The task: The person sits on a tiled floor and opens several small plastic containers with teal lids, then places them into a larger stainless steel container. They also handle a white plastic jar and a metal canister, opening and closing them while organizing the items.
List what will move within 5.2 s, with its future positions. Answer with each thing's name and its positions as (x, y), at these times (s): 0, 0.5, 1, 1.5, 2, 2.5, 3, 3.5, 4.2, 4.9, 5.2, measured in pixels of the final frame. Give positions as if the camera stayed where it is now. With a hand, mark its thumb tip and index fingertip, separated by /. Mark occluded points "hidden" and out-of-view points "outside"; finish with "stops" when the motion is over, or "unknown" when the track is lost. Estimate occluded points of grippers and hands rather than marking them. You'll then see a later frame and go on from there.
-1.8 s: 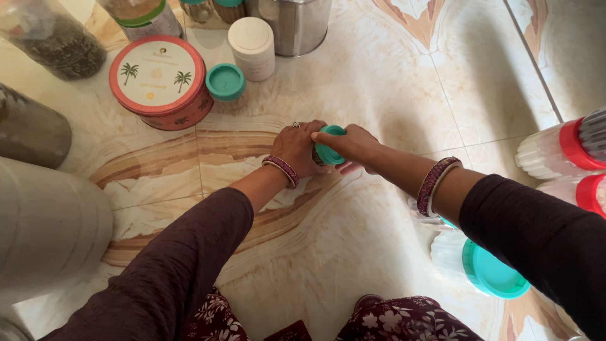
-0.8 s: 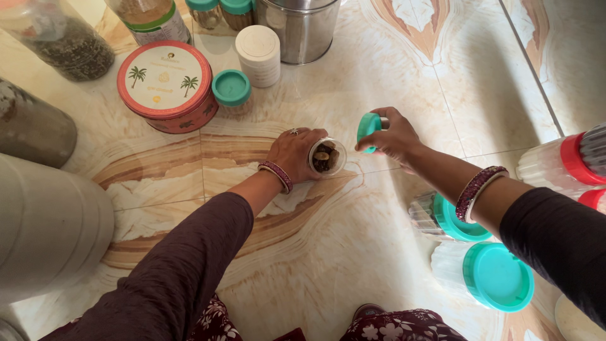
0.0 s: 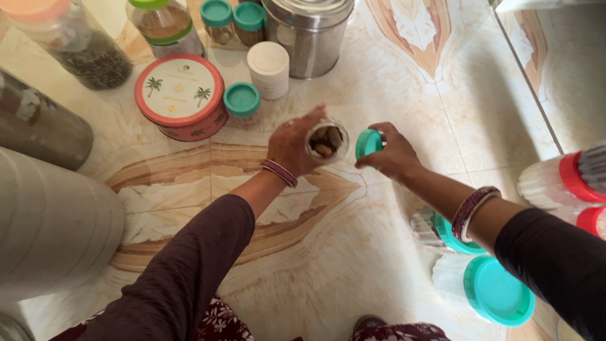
small clear jar of dark whole spices: (326, 141) (324, 158) (322, 164) (323, 171) (324, 169) (323, 170) (330, 166) (402, 140) (472, 126) (484, 128) (484, 128)
teal lid of the dark spice jar: (368, 145) (348, 146) (338, 159) (335, 166) (334, 166) (334, 167) (340, 160) (416, 133) (483, 121) (496, 121) (496, 121)
left hand: (332, 156)/(324, 109) (326, 181)/(319, 140) (326, 188)/(323, 147) (324, 188)/(327, 148) (330, 187)/(329, 148) (324, 193)/(329, 150) (327, 189)/(328, 149) (377, 181)/(367, 135) (407, 182)/(410, 120) (392, 136)/(385, 110) (336, 124)/(336, 88)
right hand: (357, 166)/(372, 128) (343, 168)/(347, 125) (333, 180)/(335, 142) (323, 166)/(344, 164) (339, 191)/(331, 141) (332, 187)/(340, 155) (331, 180)/(348, 154) (402, 155)/(432, 116) (467, 134)/(498, 115) (435, 134)/(435, 100) (365, 124)/(356, 94)

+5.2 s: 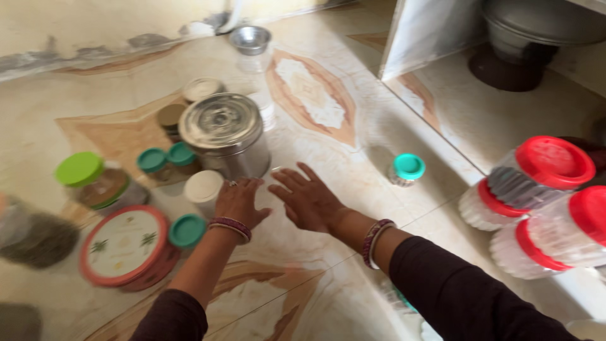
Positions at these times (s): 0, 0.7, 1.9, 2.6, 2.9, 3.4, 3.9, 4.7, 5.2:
small clear jar with pinkish contents: (193, 239) (192, 235) (247, 253) (242, 256) (240, 254) (239, 250) (244, 250) (245, 254) (252, 259)
teal lid of the pinkish jar: (187, 230) (187, 226) (244, 248) (243, 249) (239, 248) (251, 229) (239, 246) (239, 250) (248, 254)
left hand: (270, 211)/(260, 181) (198, 246)/(179, 212) (252, 271)/(240, 233) (252, 272)/(236, 233) (251, 274)/(232, 234) (248, 276)/(226, 237) (254, 272)/(235, 232) (253, 275)/(239, 233) (256, 274)/(244, 233)
right hand: (289, 207)/(271, 186) (239, 246)/(217, 221) (248, 270)/(248, 230) (241, 271)/(255, 232) (252, 269)/(238, 227) (258, 250)/(253, 208) (248, 268)/(244, 225) (234, 277)/(246, 224) (237, 244)/(272, 261)

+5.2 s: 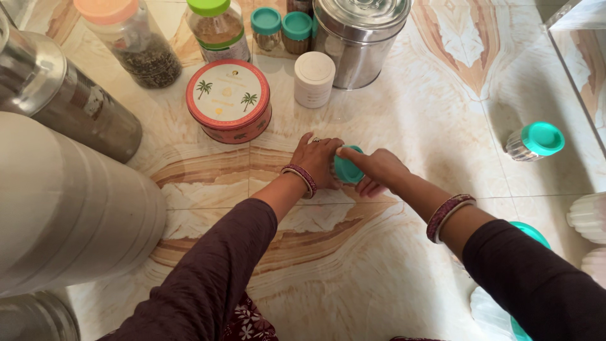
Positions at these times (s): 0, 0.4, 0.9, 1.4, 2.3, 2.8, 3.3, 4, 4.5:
small clear jar of dark whole spices: (527, 144) (527, 144) (527, 144) (527, 144) (527, 144) (517, 153) (521, 152) (521, 148) (533, 164)
teal lid of the dark spice jar: (543, 138) (543, 138) (543, 138) (543, 138) (543, 138) (529, 155) (535, 146) (537, 143) (552, 158)
small clear jar with pinkish contents: (339, 172) (339, 173) (337, 171) (350, 164) (450, 165) (484, 132) (492, 126) (504, 131) (504, 131)
teal lid of the pinkish jar: (348, 165) (348, 166) (347, 162) (363, 159) (468, 158) (500, 122) (506, 115) (521, 122) (521, 122)
left hand: (340, 188)/(342, 145) (340, 190)/(343, 144) (338, 187)/(343, 146) (345, 187)/(349, 134) (435, 177)/(435, 157) (466, 140)/(464, 127) (467, 132)/(476, 115) (469, 131)/(475, 102) (438, 142)/(448, 110)
right hand: (340, 152)/(362, 182) (351, 189)/(350, 149) (346, 186)/(354, 148) (354, 182)/(364, 146) (481, 161)/(515, 139) (508, 171)/(523, 169) (517, 161)/(537, 161) (519, 158)/(537, 156) (481, 137)/(499, 117)

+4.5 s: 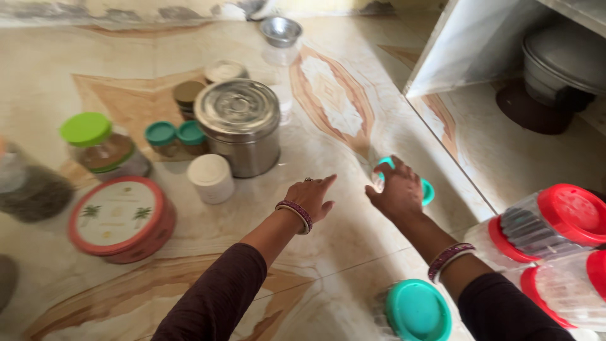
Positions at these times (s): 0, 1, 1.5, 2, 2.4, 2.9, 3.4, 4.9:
small clear jar of tan sticks: (195, 145) (195, 145) (193, 138) (184, 154) (171, 185) (175, 220) (224, 243) (255, 259)
teal lid of the tan stick jar: (190, 132) (190, 132) (195, 127) (187, 142) (172, 172) (180, 206) (230, 229) (263, 248)
small teal-lidded jar with pale contents: (164, 139) (164, 139) (165, 142) (157, 165) (155, 204) (157, 219) (135, 230) (135, 230)
left hand: (333, 202)/(334, 173) (161, 193)/(162, 177) (151, 185)/(152, 182) (141, 197)/(140, 183) (162, 235)/(145, 169) (174, 237)/(152, 190) (232, 267)/(207, 193) (266, 278)/(257, 237)
right hand: (367, 190)/(376, 170) (163, 171)/(167, 136) (179, 153)/(178, 143) (182, 167)/(177, 165) (185, 199)/(178, 197) (193, 215)/(177, 210) (242, 243)/(237, 225) (256, 272)/(272, 236)

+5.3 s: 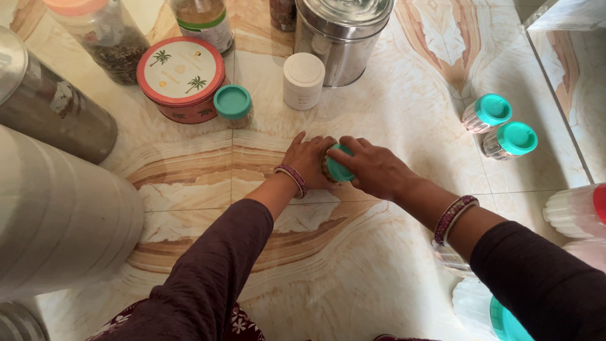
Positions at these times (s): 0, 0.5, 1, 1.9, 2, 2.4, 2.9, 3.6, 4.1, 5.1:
left hand: (336, 190)/(336, 142) (336, 188)/(335, 147) (333, 188)/(330, 140) (325, 188)/(323, 146) (326, 189)/(325, 142) (328, 183)/(334, 134) (332, 189)/(340, 144) (338, 189)/(346, 145) (337, 188)/(336, 148) (332, 187)/(341, 148)
right hand: (356, 183)/(331, 153) (327, 164)/(356, 157) (350, 181)/(323, 143) (342, 182)/(338, 136) (337, 182)/(337, 139) (333, 177)/(349, 143) (334, 154)/(356, 176) (353, 186)/(355, 149) (332, 155)/(359, 175) (339, 181)/(349, 144)

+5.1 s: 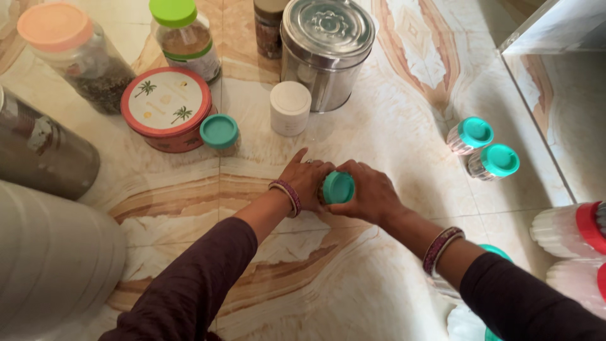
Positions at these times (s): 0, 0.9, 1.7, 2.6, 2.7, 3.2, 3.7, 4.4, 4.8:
small clear jar of dark whole spices: (486, 165) (486, 165) (486, 165) (486, 165) (486, 165) (486, 165) (486, 165) (435, 169) (433, 167)
teal lid of the dark spice jar: (500, 160) (500, 160) (500, 160) (500, 160) (500, 160) (500, 160) (500, 160) (446, 167) (446, 165)
small clear jar of tan sticks: (328, 193) (348, 195) (503, 154) (506, 152) (503, 154) (507, 152) (505, 147) (465, 155) (465, 156)
teal lid of the tan stick jar: (338, 188) (359, 185) (521, 144) (521, 142) (519, 142) (521, 139) (521, 140) (482, 148) (482, 153)
left hand: (324, 212)/(332, 171) (334, 223)/(342, 170) (440, 180)/(439, 143) (453, 173)/(449, 140) (453, 173)/(449, 141) (450, 176)/(446, 144) (446, 178)/(443, 145) (445, 187)/(435, 150) (437, 184)/(436, 149)
right hand: (331, 207)/(340, 169) (349, 203)/(376, 168) (504, 158)/(535, 137) (504, 157)/(540, 134) (502, 157)/(536, 136) (502, 150)/(538, 135) (490, 162)/(530, 127) (469, 173)/(483, 133) (467, 178)/(484, 135)

